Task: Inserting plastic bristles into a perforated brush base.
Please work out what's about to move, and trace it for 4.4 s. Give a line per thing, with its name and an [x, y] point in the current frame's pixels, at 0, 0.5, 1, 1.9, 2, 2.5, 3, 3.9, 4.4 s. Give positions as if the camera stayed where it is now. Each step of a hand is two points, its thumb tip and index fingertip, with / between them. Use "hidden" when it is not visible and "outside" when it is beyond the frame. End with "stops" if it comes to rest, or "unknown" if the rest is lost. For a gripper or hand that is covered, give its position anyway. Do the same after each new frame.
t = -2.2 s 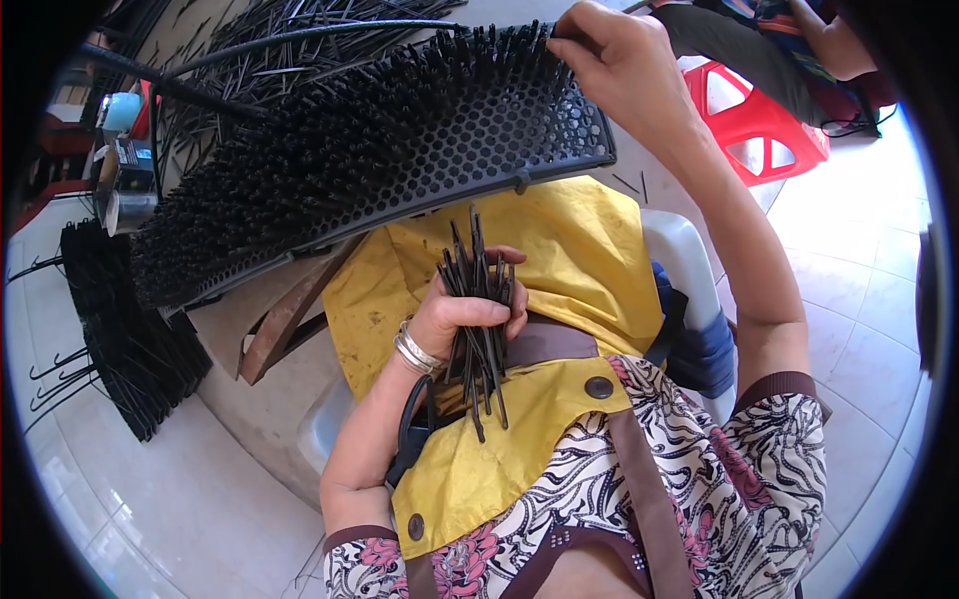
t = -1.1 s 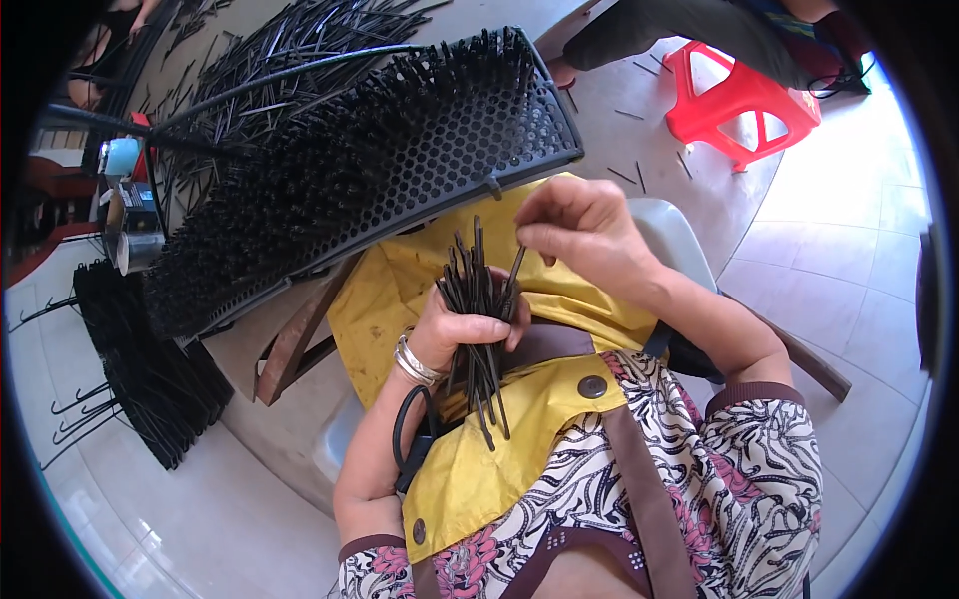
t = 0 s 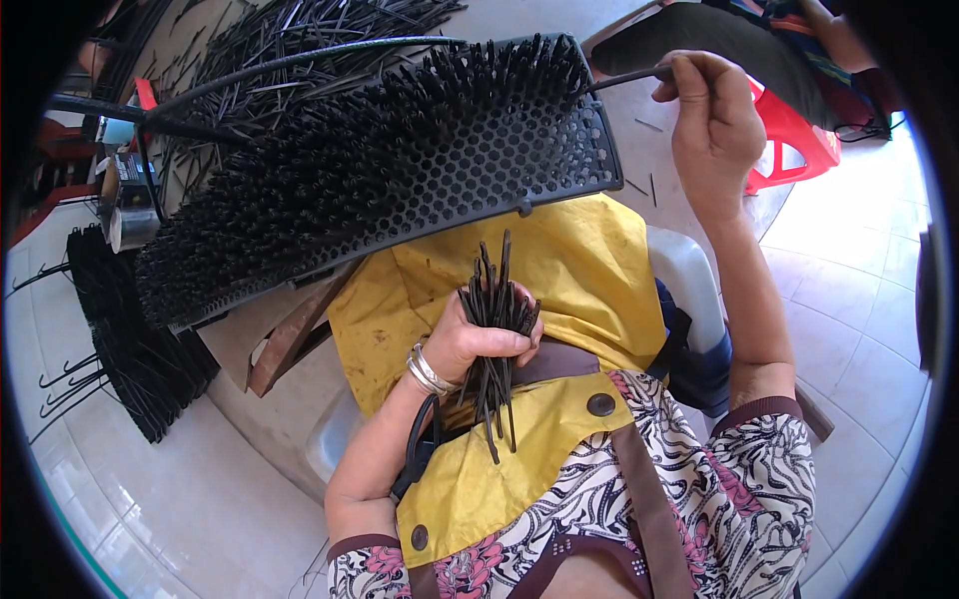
black plastic bristle: [625, 78] [556, 95] hidden hidden hidden hidden hidden hidden hidden
black plastic bristle: hidden hidden [529, 316] [591, 98] [572, 101] hidden hidden hidden hidden
black plastic bristle: hidden hidden hidden hidden hidden [514, 300] [591, 80] hidden hidden
left hand: [523, 348]/[530, 302] [521, 343]/[525, 301] [521, 328]/[522, 292] [520, 332]/[518, 298] [518, 336]/[518, 297] [523, 332]/[519, 310] [522, 336]/[524, 301] [523, 330]/[522, 300] [535, 354]/[543, 319]
right hand: [678, 65]/[674, 59] [578, 80]/[600, 76] [529, 289]/[534, 286] [618, 67]/[615, 52] [592, 80]/[591, 63] [518, 270]/[523, 266] [619, 67]/[617, 52] [509, 115]/[498, 93] [508, 238]/[512, 235]

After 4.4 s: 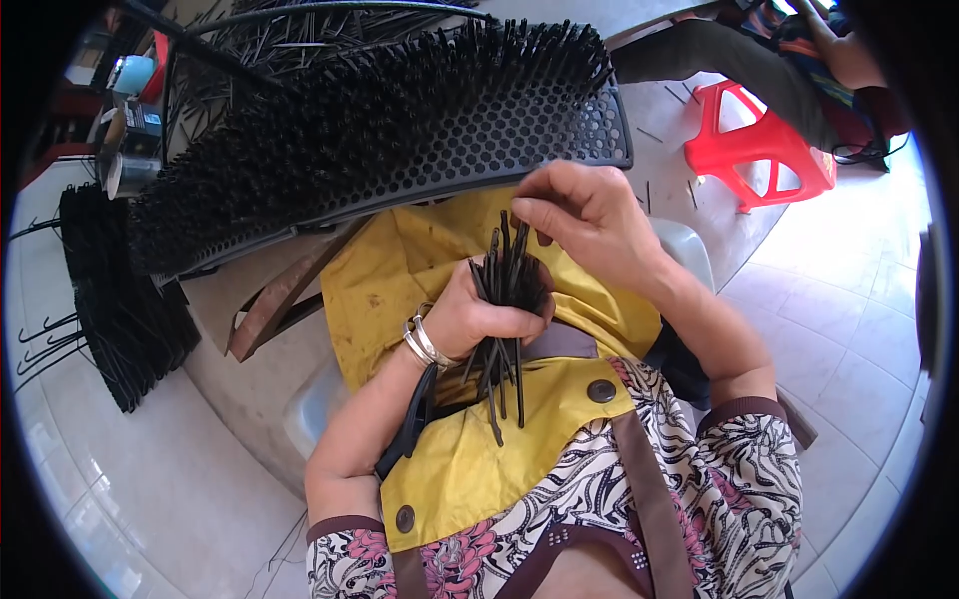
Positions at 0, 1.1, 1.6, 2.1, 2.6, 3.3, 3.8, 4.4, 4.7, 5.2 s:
bundle of black plastic bristles: [503, 310] [475, 291] [417, 254] [416, 256] [440, 250] [459, 252] [485, 266] [500, 285] [486, 281] [437, 286]
black plastic bristle: [517, 252] [561, 85] hidden hidden hidden hidden hidden hidden hidden hidden
black plastic bristle: hidden hidden hidden hidden hidden hidden [517, 220] [543, 252] [557, 221] [500, 61]
left hand: [538, 326]/[547, 292] [505, 295]/[512, 254] [424, 217]/[427, 174] [450, 250]/[423, 207] [465, 243]/[455, 208] [492, 259]/[485, 230] [520, 262]/[517, 237] [532, 279]/[534, 275] [517, 269]/[512, 260] [463, 268]/[451, 255]
right hand: [521, 204]/[524, 203] [576, 95]/[574, 87] [478, 235]/[455, 255] [441, 332]/[436, 284] [463, 324]/[473, 257] [466, 307]/[486, 259] [534, 232]/[534, 198] [558, 230]/[551, 219] [599, 170]/[587, 166] [513, 42]/[513, 36]

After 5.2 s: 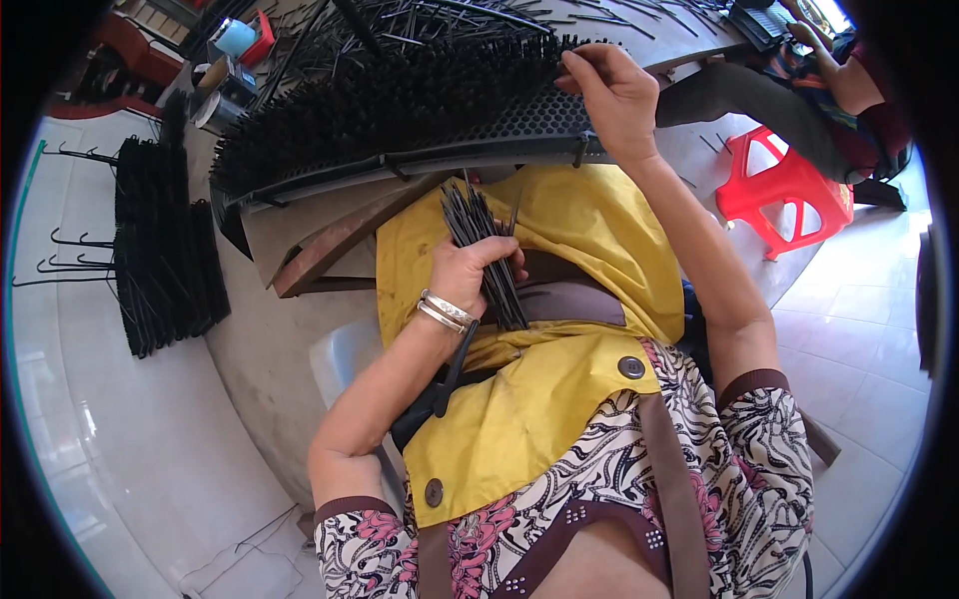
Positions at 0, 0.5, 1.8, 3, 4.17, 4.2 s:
black plastic bristle: hidden hidden hidden hidden [538, 198] [538, 177]
left hand: [511, 240]/[502, 231] [506, 239]/[504, 236] [521, 251]/[516, 232] [518, 251]/[518, 242] [515, 253]/[506, 239] [514, 253]/[505, 239]
right hand: [568, 58]/[569, 55] [523, 65]/[532, 61] [510, 80]/[504, 57] [550, 59]/[558, 51] [537, 156]/[546, 153] [541, 130]/[551, 128]

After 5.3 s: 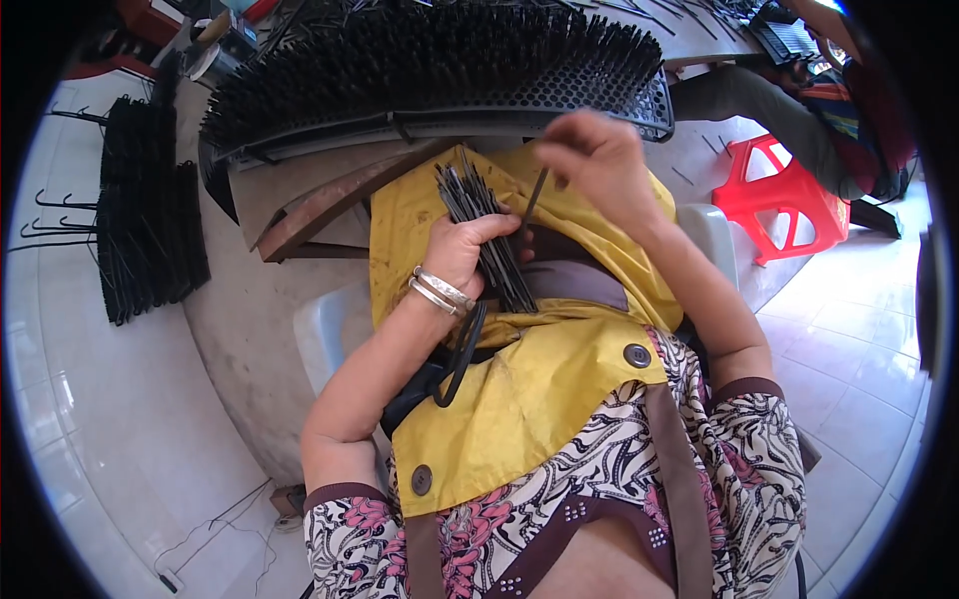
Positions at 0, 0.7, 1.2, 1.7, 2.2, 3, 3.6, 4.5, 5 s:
bundle of black plastic bristles: [485, 234] [492, 233] [503, 243] [506, 243] [508, 242] [501, 239] stops
black plastic bristle: hidden hidden hidden hidden [528, 188] [565, 131] [552, 55] hidden hidden
black plastic bristle: hidden hidden hidden hidden hidden [545, 197] [538, 194] [527, 191] [563, 103]
left hand: [515, 221]/[509, 211] [521, 219]/[517, 210] [537, 236]/[536, 221] unknown
right hand: [534, 160]/[537, 154] [493, 77]/[491, 67] [549, 78]/[548, 79] [514, 60]/[519, 48] [525, 160]/[525, 170] [593, 79]/[586, 98] [562, 29]/[564, 29] [530, 150]/[533, 148] [576, 77]/[574, 70]

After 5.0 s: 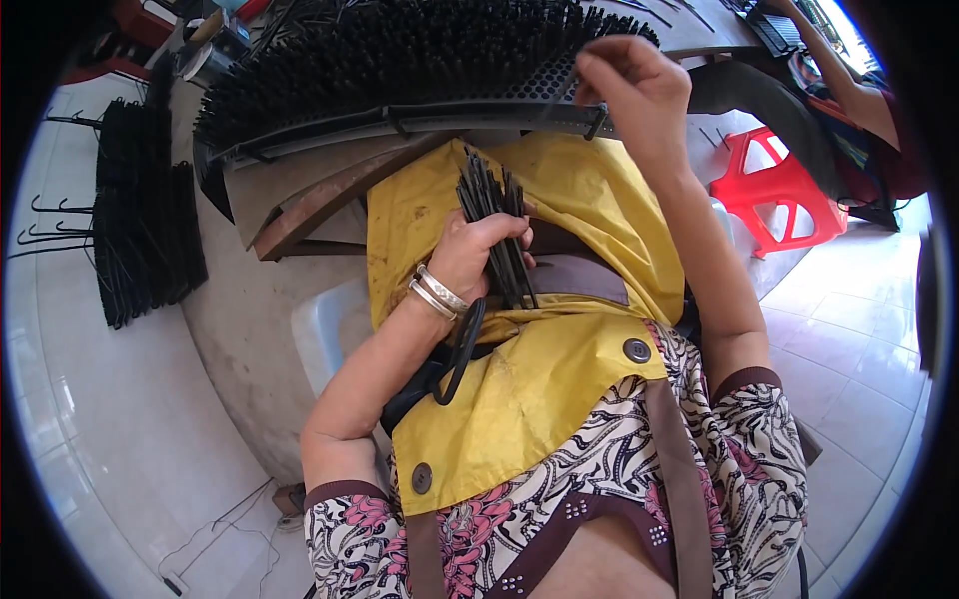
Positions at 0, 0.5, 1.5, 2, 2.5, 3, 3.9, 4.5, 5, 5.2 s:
bundle of black plastic bristles: [498, 231] [492, 232] [506, 186] [533, 245] [518, 244] [512, 221] [516, 229] [523, 230] [528, 235] [539, 241]
black plastic bristle: hidden [536, 210] [574, 144] hidden hidden hidden hidden hidden hidden hidden
black plastic bristle: hidden hidden hidden hidden hidden hidden [550, 213] [643, 62] hidden hidden
left hand: [523, 215]/[527, 212] [526, 223]/[521, 211] [545, 179]/[535, 173] [559, 251]/[563, 244] [550, 245]/[548, 242] [549, 221]/[546, 209] [550, 229]/[546, 220] [558, 233]/[553, 230] [567, 240]/[561, 234] [578, 256]/[575, 253]
right hand: [572, 71]/[571, 64] [528, 52]/[526, 38] [603, 94]/[603, 90] [598, 35]/[605, 27] [574, 91]/[567, 57] [577, 192]/[578, 174] [591, 91]/[590, 67] [645, 66]/[648, 45] [585, 79]/[579, 59] [570, 119]/[565, 100]

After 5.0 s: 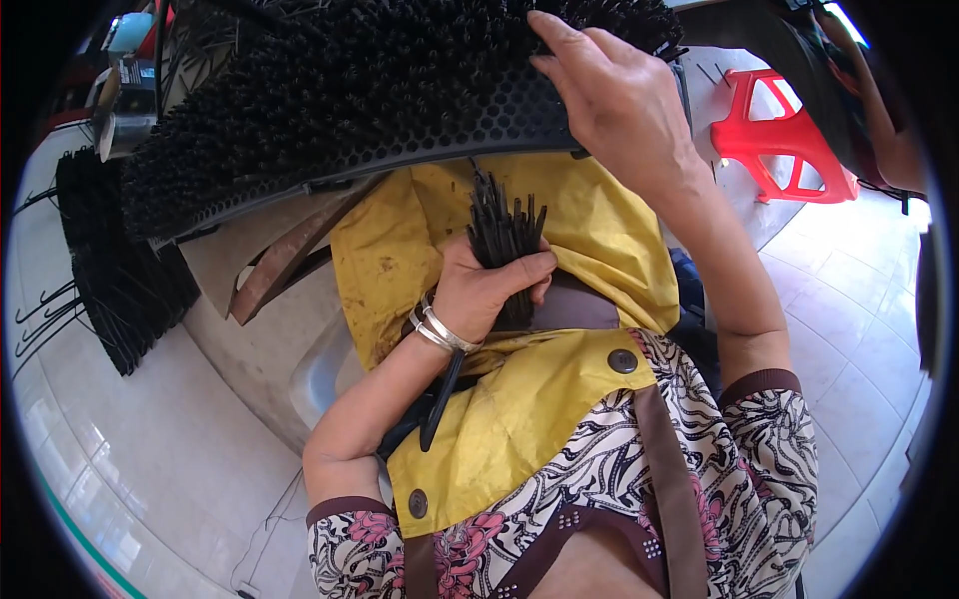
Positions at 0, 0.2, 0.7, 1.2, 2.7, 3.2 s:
left hand: [550, 262]/[543, 251] [563, 281]/[560, 275] [554, 270]/[552, 259] [556, 268]/[552, 258] [532, 247]/[525, 235] [534, 250]/[529, 236]
right hand: [559, 63]/[549, 37] [542, 131]/[533, 104] [627, 33]/[622, 25] [534, 40]/[538, 20] [639, 31]/[662, 15] [558, 122]/[556, 91]

